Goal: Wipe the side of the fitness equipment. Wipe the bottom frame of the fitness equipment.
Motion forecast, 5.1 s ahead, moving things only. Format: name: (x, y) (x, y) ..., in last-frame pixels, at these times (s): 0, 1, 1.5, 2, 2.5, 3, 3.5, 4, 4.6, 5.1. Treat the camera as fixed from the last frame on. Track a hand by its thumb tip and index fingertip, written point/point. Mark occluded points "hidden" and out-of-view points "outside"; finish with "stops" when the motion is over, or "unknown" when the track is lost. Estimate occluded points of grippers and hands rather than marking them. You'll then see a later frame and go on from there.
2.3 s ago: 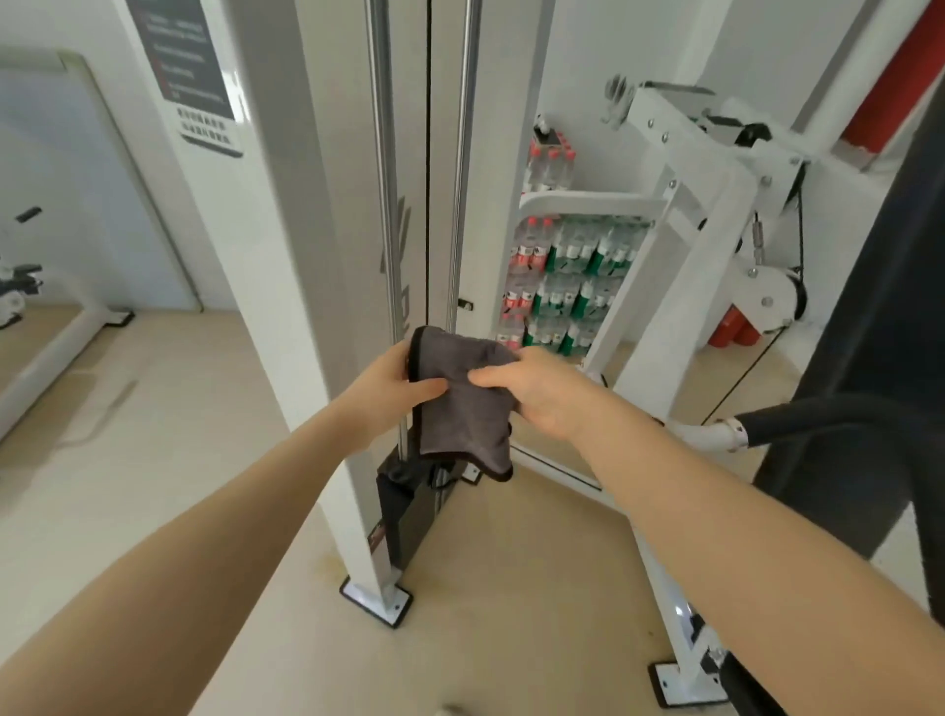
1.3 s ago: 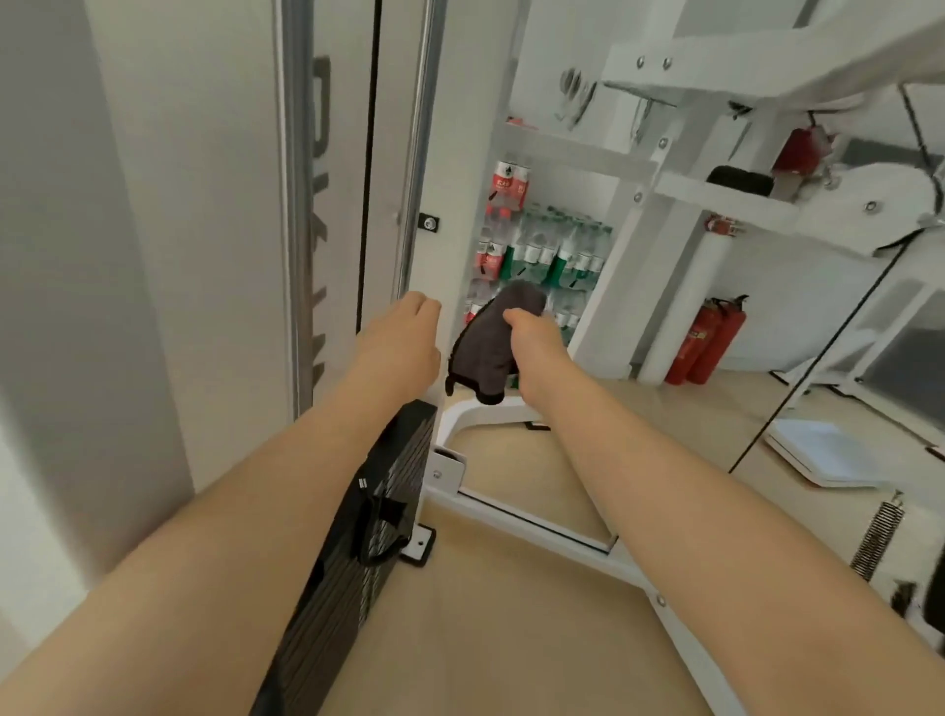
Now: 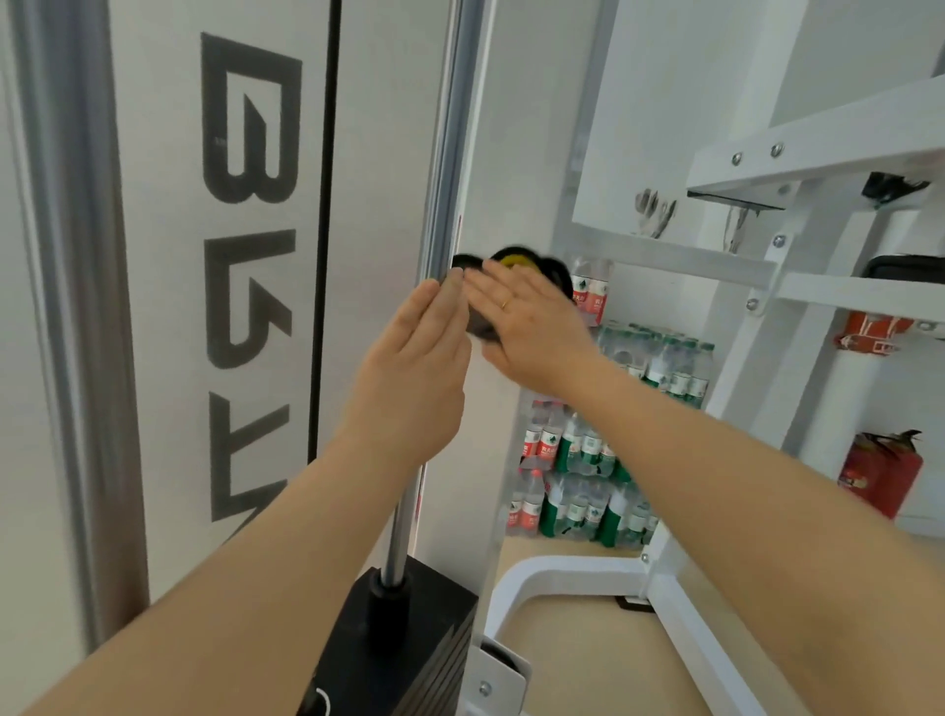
gray cleaning cloth with black trim: (511, 288) (478, 522) (489, 522) (487, 552) (475, 708) outside hidden hidden outside outside
left hand: (450, 357)/(437, 339) (455, 640)/(433, 620) (416, 691)/(400, 687) (429, 679)/(399, 691) outside/(431, 646) outside unknown
right hand: (482, 329)/(477, 281) (449, 562)/(449, 531) (473, 564)/(459, 523) (499, 593)/(475, 545) outside outside unknown

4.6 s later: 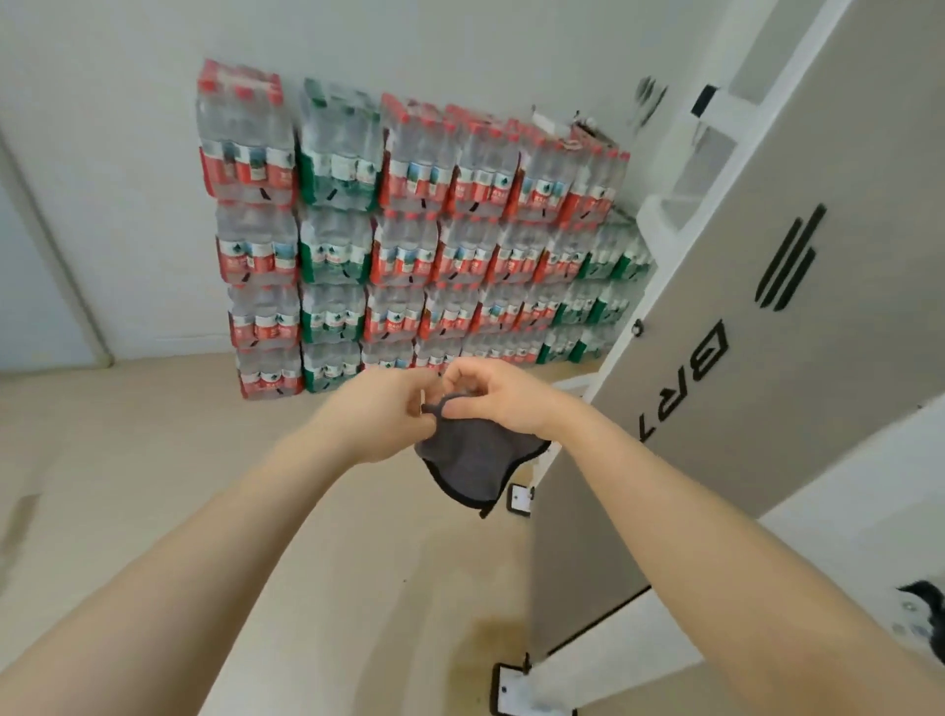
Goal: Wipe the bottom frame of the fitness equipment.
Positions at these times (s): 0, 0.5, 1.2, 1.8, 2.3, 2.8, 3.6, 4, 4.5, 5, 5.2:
gray cleaning cloth with black trim: (477, 450) (363, 166) (571, 193) (676, 196) (674, 232) (659, 245) (659, 252) (654, 244) (662, 241) (654, 238) (648, 224)
left hand: (433, 409)/(430, 409) (402, 132)/(387, 133) (573, 168)/(560, 172) (663, 197)/(679, 203) (666, 215)/(679, 227) (651, 217)/(675, 227) (651, 218)/(675, 225) (650, 219)/(673, 221) (646, 215)/(673, 220) (644, 207)/(673, 214) (649, 204)/(675, 209)
right hand: (436, 406)/(443, 399) (405, 130)/(409, 121) (583, 176)/(580, 189) (699, 173)/(703, 167) (661, 228)/(675, 235) (651, 243)/(690, 244) (631, 252)/(668, 253) (626, 239)/(670, 244) (647, 226)/(673, 247) (639, 234)/(668, 237) (641, 218)/(668, 224)

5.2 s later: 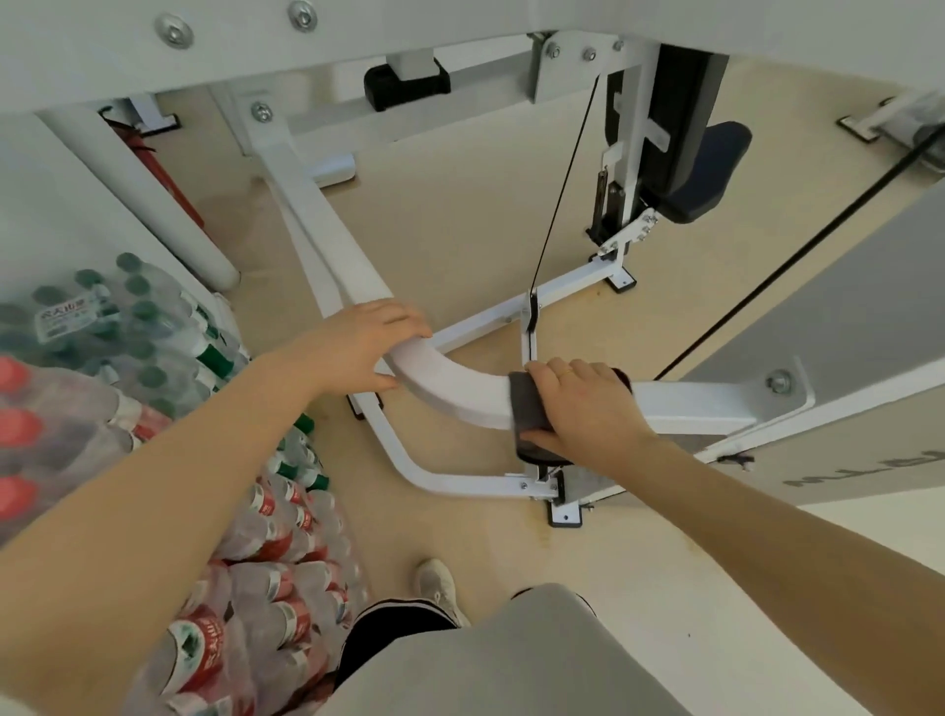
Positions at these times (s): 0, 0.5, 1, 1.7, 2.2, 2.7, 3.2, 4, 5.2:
gray cleaning cloth with black trim: (555, 413) (474, 400) (385, 339) (360, 296) (325, 239) (316, 230) (323, 240) (316, 231) (304, 202)
left hand: (406, 376)/(434, 324) (367, 354)/(403, 310) (333, 320)/(351, 249) (284, 275)/(283, 207) (253, 245)/(262, 198) (219, 207)/(256, 149) (232, 186)/(262, 139) (242, 221)/(278, 170) (221, 241)/(211, 190)
right hand: (514, 420)/(527, 364) (435, 399)/(469, 368) (356, 336)/(385, 267) (335, 296)/(337, 233) (306, 250)/(303, 178) (302, 229)/(298, 167) (299, 223)/(335, 198) (298, 224)/(324, 198) (268, 216)/(268, 217)

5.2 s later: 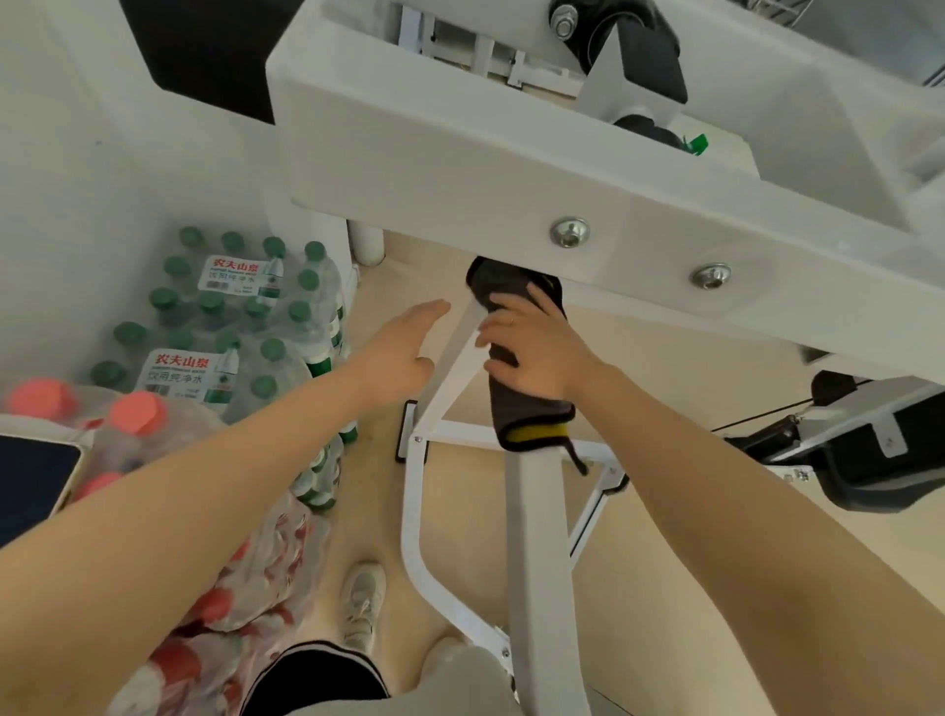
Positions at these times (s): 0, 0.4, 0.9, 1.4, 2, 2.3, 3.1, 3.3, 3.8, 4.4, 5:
gray cleaning cloth with black trim: (524, 357) (525, 387) (517, 394) (525, 435) (535, 445) (530, 460) (528, 471) (530, 518) (532, 609) outside outside
left hand: (422, 358)/(446, 297) (462, 336)/(505, 285) (458, 297)/(517, 274) (456, 303)/(517, 277) (449, 339)/(498, 299) (438, 358)/(481, 309) (493, 420)/(545, 379) (498, 426)/(546, 378) (555, 459)/(542, 387) (574, 645)/(558, 563) (567, 643)/(551, 560)
right hand: (482, 355)/(477, 342) (507, 364)/(539, 297) (509, 356)/(555, 325) (502, 410)/(563, 339) (492, 442)/(524, 357) (493, 493)/(490, 442) (499, 439)/(557, 371) (505, 483)/(573, 409) (505, 568)/(575, 491) (529, 706)/(572, 655) outside

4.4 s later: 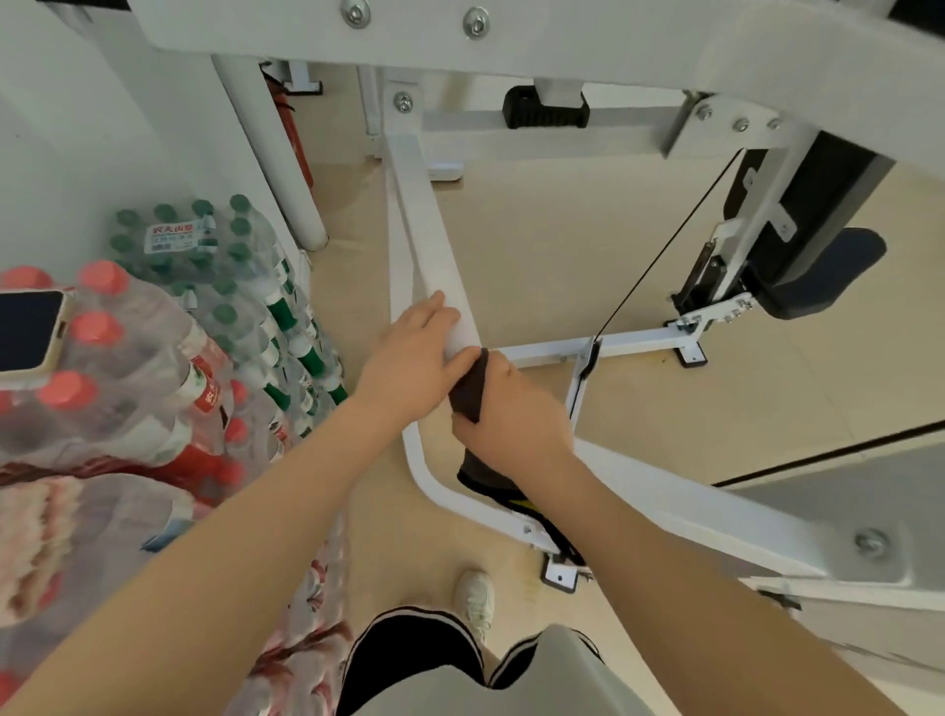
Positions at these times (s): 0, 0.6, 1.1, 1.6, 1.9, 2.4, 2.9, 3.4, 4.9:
gray cleaning cloth with black trim: (490, 425) (562, 469) (547, 455) (731, 543) (628, 489) (641, 491) (450, 622) (478, 561) (513, 519)
left hand: (474, 342)/(457, 304) (475, 351)/(455, 309) (480, 352)/(457, 309) (590, 471)/(521, 433) (564, 487)/(510, 434) (544, 466)/(519, 404) (443, 591)/(441, 561) (459, 541)/(458, 532) (475, 525)/(484, 502)
right hand: (457, 399)/(486, 366) (528, 477)/(545, 413) (486, 450)/(516, 381) (680, 532)/(699, 469) (583, 504)/(594, 440) (625, 533)/(600, 486) (409, 568)/(408, 554) (462, 527)/(463, 544) (507, 542)/(509, 511)

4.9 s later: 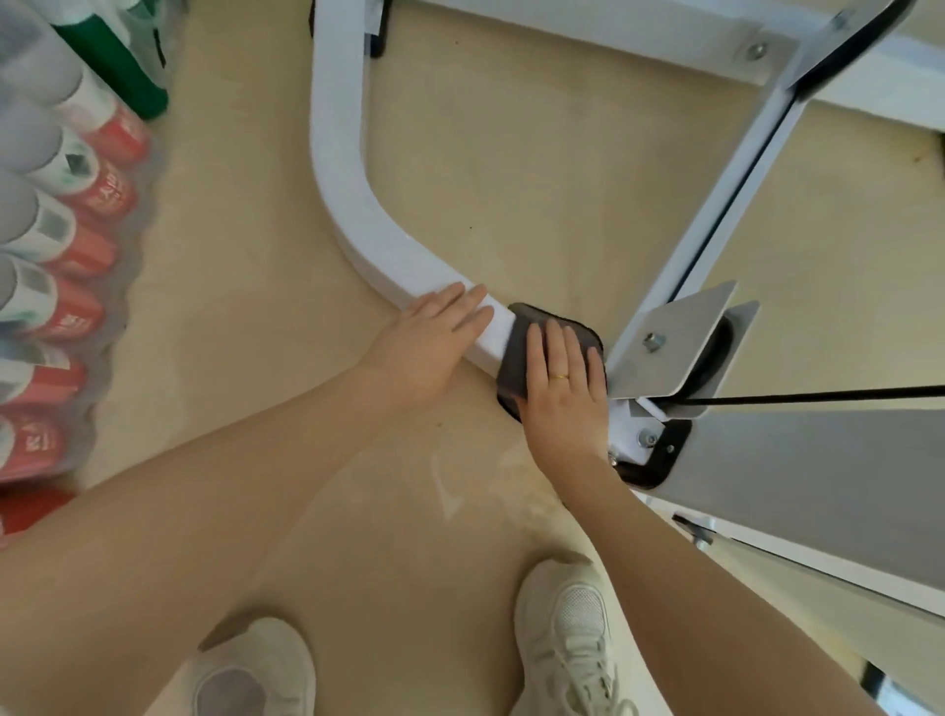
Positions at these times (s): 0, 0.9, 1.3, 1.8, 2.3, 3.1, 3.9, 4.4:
gray cleaning cloth with black trim: (546, 360) (575, 422) (583, 430) (502, 335) (516, 337) (458, 305) (428, 299) (346, 188)
left hand: (451, 341)/(491, 292) (441, 342)/(486, 287) (444, 345)/(487, 286) (398, 330)/(430, 259) (376, 300)/(412, 241) (364, 292)/(408, 246) (236, 290)/(245, 233) (231, 238)/(247, 204)
right hand: (516, 407)/(544, 337) (592, 476)/(588, 418) (608, 511)/(608, 434) (473, 368)/(516, 313) (479, 367)/(518, 334) (420, 298)/(436, 250) (415, 327)/(451, 269) (298, 189)/(334, 113)

